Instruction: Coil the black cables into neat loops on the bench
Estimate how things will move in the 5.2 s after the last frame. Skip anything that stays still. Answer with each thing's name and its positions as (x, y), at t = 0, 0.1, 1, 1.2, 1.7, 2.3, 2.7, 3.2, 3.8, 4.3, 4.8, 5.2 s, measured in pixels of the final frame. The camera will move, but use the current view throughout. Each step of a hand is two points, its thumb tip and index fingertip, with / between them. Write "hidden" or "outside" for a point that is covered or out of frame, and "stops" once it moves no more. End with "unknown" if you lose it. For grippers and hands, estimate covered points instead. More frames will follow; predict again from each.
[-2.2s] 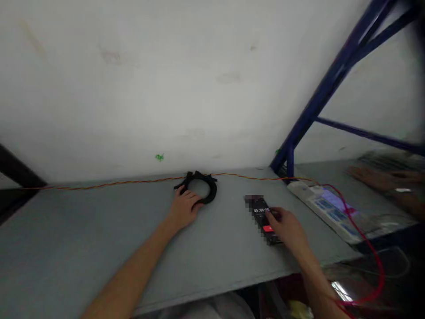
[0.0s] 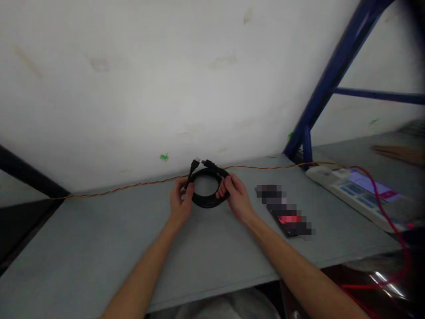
black HDMI cable: (206, 185) (205, 187) (180, 180) (185, 182) (194, 194) (192, 200) (191, 203) (195, 203) (191, 202) (184, 199) (183, 201) (186, 211)
black coiled cable: (207, 192) (207, 192) (217, 182) (228, 174) stops
thin black twist tie: hidden hidden hidden hidden hidden hidden hidden hidden hidden hidden (195, 205) (201, 221)
left hand: (193, 184)/(192, 181) (190, 182)/(192, 183) (165, 174)/(167, 180) (168, 175)/(170, 181) (179, 184)/(180, 188) (176, 192)/(178, 194) (179, 195)/(180, 196) (180, 191)/(181, 196) (176, 189)/(177, 194) (167, 188)/(169, 191) (168, 188)/(168, 192) (179, 191)/(179, 197)
right hand: (227, 176)/(219, 178) (224, 178)/(216, 179) (215, 198)/(212, 195) (228, 186)/(225, 184) (208, 186)/(206, 184) (207, 193)/(206, 191) (201, 201)/(198, 198) (211, 192)/(202, 190) (214, 188)/(210, 191) (201, 209)/(201, 210) (197, 215)/(198, 219) (202, 212)/(193, 206)

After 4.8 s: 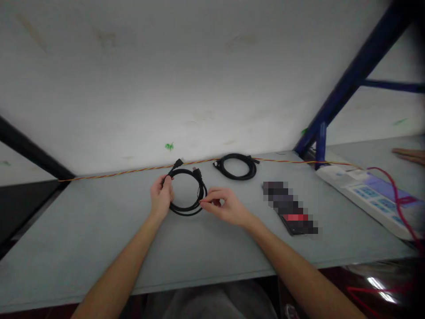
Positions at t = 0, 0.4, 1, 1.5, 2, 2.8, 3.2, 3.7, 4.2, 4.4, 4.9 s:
black HDMI cable: (186, 191) (189, 200) (190, 200) (184, 192) hidden hidden (181, 194) (183, 197) stops
thin black twist tie: (199, 195) (204, 211) (206, 202) (207, 195) (204, 194) (217, 178) (217, 178) (224, 176) (215, 174) (215, 174) (207, 176)
left hand: (171, 176)/(171, 180) (183, 180)/(182, 186) (182, 180)/(181, 186) (171, 175)/(170, 179) unknown
right hand: (200, 205)/(200, 209) (205, 202)/(196, 196) (209, 196)/(206, 200) (207, 197)/(216, 208) (206, 197)/(199, 200) (218, 185)/(218, 185) (220, 186)/(219, 185) (226, 182)/(224, 182) (220, 188)/(215, 179) (218, 188)/(214, 178) (210, 191)/(209, 178)

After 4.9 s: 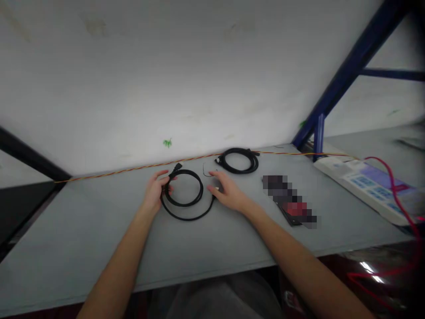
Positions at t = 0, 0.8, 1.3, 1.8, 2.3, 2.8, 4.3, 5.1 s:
black HDMI cable: (185, 191) (183, 192) (184, 191) (184, 191) (186, 193) (192, 201) stops
thin black twist tie: (205, 173) (205, 173) (205, 173) (205, 173) (205, 173) hidden (203, 169) (196, 180)
left hand: (170, 178)/(168, 171) (175, 179)/(170, 172) (168, 175)/(168, 172) (177, 180)/(170, 171) (180, 181)/(172, 169) (186, 183)/(178, 172) (178, 185)/(169, 178) (190, 188)/(195, 181)
right hand: (210, 186)/(208, 173) (211, 190)/(205, 187) (211, 191)/(205, 189) (210, 191)/(204, 190) (210, 190)/(204, 188) (180, 177)/(183, 181) (208, 177)/(204, 176) (199, 184)/(200, 180)

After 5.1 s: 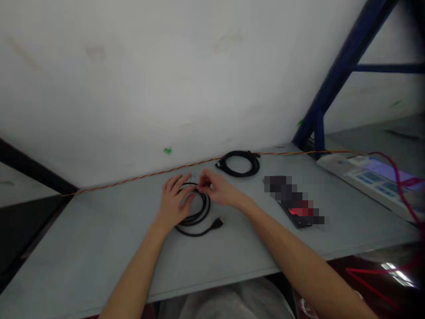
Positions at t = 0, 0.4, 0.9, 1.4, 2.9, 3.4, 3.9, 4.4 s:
thin black twist tie: (198, 186) (192, 190) (189, 190) (191, 193) (195, 197) (199, 199) (194, 196) (192, 187)
left hand: (193, 195)/(197, 187) (189, 192)/(192, 192) (187, 191)/(188, 191) (190, 196)/(189, 200) (187, 202)/(185, 206) (193, 202)/(194, 206) (188, 198)/(192, 201) (182, 191)/(183, 194)
right hand: (201, 190)/(202, 186) (197, 193)/(193, 190) (193, 189)/(194, 196) (193, 190)/(197, 195) (202, 186)/(208, 193) (199, 192)/(204, 199) (199, 197)/(205, 202) (202, 183)/(203, 192)

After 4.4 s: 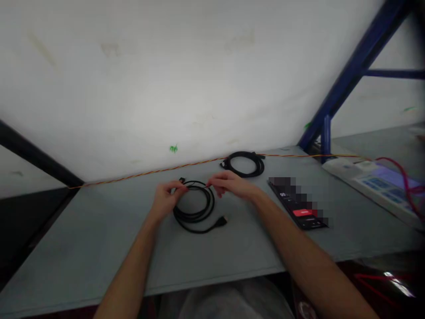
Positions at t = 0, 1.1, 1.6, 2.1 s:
thin black twist tie: (197, 184) (137, 192) (129, 183) (129, 182)
left hand: (187, 188)/(188, 191) (121, 197)/(118, 197) (115, 195)/(113, 192) (124, 194)/(121, 188)

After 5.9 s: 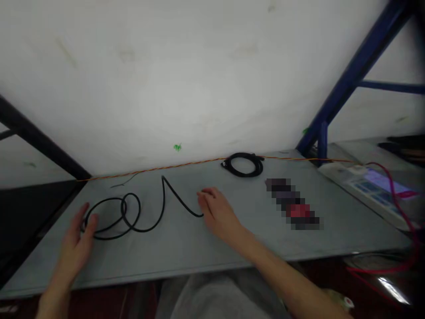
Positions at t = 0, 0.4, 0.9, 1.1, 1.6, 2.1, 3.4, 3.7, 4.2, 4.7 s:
black HDMI cable: (133, 214) (135, 218) (170, 215) (169, 214) (157, 200) (148, 199) (154, 194) stops
black coiled cable: (244, 165) (244, 165) (244, 165) (244, 165) (244, 165) (243, 164) (215, 184) (217, 191) stops
left hand: (94, 217)/(87, 205) (127, 235)/(120, 214) (154, 247)/(152, 227) (143, 239)/(143, 220) (122, 208)/(111, 196) (188, 198)/(184, 183) (205, 181)/(208, 172) (210, 178)/(208, 176) stops
right hand: (198, 204)/(194, 200) (190, 224)/(169, 211) (192, 233)/(176, 226) (195, 227)/(181, 223) (194, 212)/(183, 192) (233, 177)/(236, 171) (217, 176)/(216, 164) (222, 174)/(217, 168) stops

